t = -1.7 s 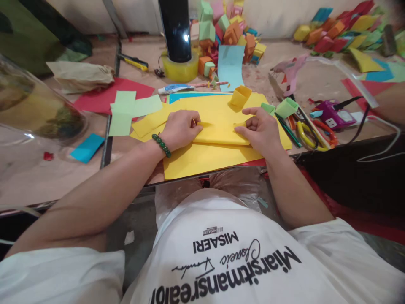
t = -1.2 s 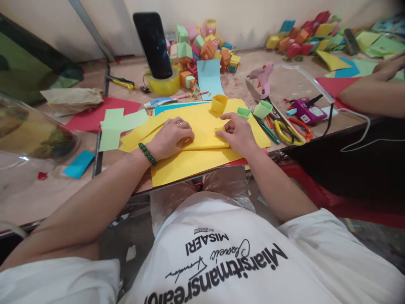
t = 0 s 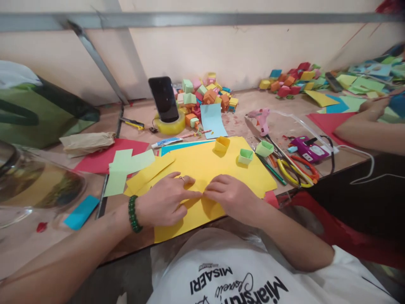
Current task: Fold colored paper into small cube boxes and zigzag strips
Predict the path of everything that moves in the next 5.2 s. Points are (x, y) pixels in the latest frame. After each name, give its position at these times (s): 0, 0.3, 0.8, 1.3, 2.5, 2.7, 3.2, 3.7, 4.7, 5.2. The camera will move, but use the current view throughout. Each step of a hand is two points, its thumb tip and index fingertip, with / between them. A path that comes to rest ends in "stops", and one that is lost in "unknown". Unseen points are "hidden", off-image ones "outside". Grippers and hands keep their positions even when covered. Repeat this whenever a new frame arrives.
folded yellow paper: (204, 189) (204, 190) (211, 190) (209, 187) (206, 187) (210, 190) (213, 203) (212, 200) (214, 189) (222, 194)
left hand: (183, 205)/(203, 197) (184, 206)/(200, 200) (184, 208)/(200, 200) (172, 215)/(191, 201) (189, 188)/(191, 162) (191, 195)/(203, 173) (187, 205)/(198, 201) (179, 202)/(201, 193) (181, 203)/(193, 198) (219, 214)/(221, 193)
right hand: (213, 196)/(207, 200) (208, 203)/(207, 204) (237, 200)/(232, 206) (242, 197)/(232, 204) (222, 180)/(217, 170) (224, 185)/(215, 173) (232, 195)/(225, 203) (231, 208)/(222, 206) (243, 198)/(235, 202) (244, 195)/(235, 200)

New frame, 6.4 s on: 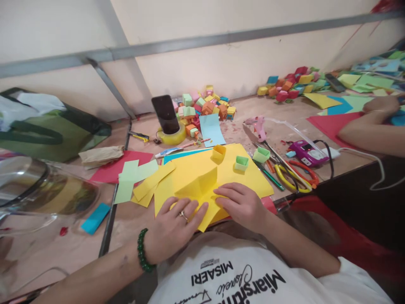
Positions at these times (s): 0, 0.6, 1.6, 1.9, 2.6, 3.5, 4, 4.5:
folded yellow paper: (204, 194) (205, 188) (205, 194) (204, 193) (203, 194) (203, 187) (208, 191) (206, 186)
left hand: (193, 212)/(204, 205) (184, 192)/(187, 178) (179, 214)/(185, 205) (179, 206)/(180, 193) (190, 217)/(199, 210) (186, 194)/(183, 168) (177, 209)/(191, 205) (186, 190)/(189, 172)
right hand: (222, 200)/(217, 204) (224, 192)/(223, 176) (240, 199)/(229, 200) (246, 198)/(233, 199) (228, 196)/(220, 176) (225, 187)/(218, 176) (236, 197)/(228, 198) (237, 197)/(226, 192)

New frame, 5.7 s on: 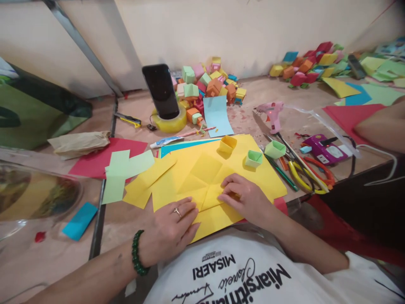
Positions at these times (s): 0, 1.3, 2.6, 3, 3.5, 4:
folded yellow paper: (204, 183) (203, 183) (214, 188) (212, 188) (223, 190) (209, 191)
left hand: (197, 220)/(200, 213) (199, 223)/(206, 213) (204, 232)/(205, 213) (205, 222)/(204, 213) (198, 203)/(203, 204) (194, 225)/(204, 216)
right hand: (221, 194)/(225, 199) (220, 195)/(214, 197) (241, 200)/(233, 206) (232, 201)/(225, 202) (257, 188)/(239, 183) (228, 209)/(223, 211)

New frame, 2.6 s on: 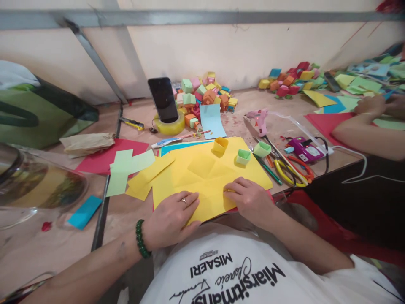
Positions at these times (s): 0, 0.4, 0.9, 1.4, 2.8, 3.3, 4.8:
folded yellow paper: (208, 182) (206, 182) (215, 182) (203, 183) (199, 183) (202, 182) (199, 184)
left hand: (198, 219)/(200, 204) (200, 210)/(199, 204) (194, 193)/(198, 195) (190, 213)/(198, 206) (191, 213)/(201, 206) (198, 215)/(201, 207) (193, 216)/(198, 206)
right hand: (231, 191)/(225, 197) (224, 194)/(218, 195) (244, 179)/(229, 176) (220, 199)/(216, 202) (209, 196)/(207, 171) (231, 186)/(215, 174) (209, 190)/(213, 193)

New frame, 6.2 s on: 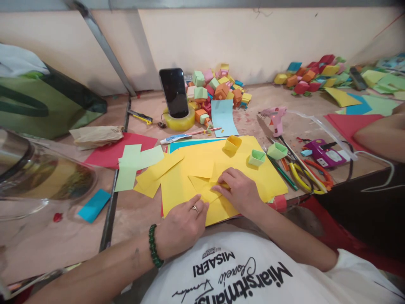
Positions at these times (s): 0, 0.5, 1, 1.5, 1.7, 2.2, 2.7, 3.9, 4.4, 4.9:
left hand: (205, 214)/(209, 204) (203, 216)/(210, 206) (202, 204)/(207, 204) (191, 183)/(197, 184) (201, 202)/(207, 197) (202, 215)/(209, 210) (200, 214)/(211, 209) (199, 217)/(207, 214) (198, 217)/(208, 214) (204, 217)/(217, 204)
right hand: (212, 187)/(219, 183) (232, 185)/(224, 168) (239, 191)/(228, 177) (232, 192)/(226, 197) (228, 205)/(217, 199) (221, 191)/(224, 194) (218, 189)/(223, 190) (223, 187)/(224, 184) (227, 186)/(228, 189) (225, 188)/(225, 178)

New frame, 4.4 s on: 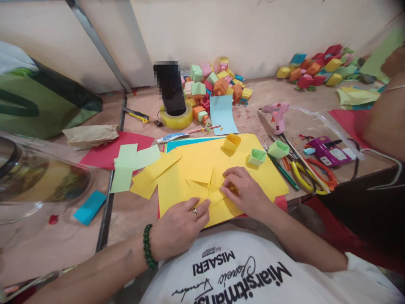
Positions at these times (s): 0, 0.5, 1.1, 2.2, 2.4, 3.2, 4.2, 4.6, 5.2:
folded yellow paper: (207, 186) (208, 185) (209, 186) (213, 192) (207, 188) (208, 184) (210, 188) (198, 139) (186, 147)
left hand: (196, 219)/(205, 216) (202, 219)/(215, 205) (209, 214)/(219, 200) (209, 224)/(212, 209) (212, 225)/(210, 213) (200, 206)/(210, 194) (206, 193)/(206, 196) (192, 159)/(188, 127) (181, 151)/(173, 133)
right hand: (225, 187)/(226, 190) (223, 189)/(223, 178) (236, 194)/(225, 197) (242, 197)/(233, 196) (230, 204)/(219, 199) (229, 201)/(223, 195) (223, 188)/(221, 184) (215, 146)/(204, 142) (190, 149)/(190, 141)

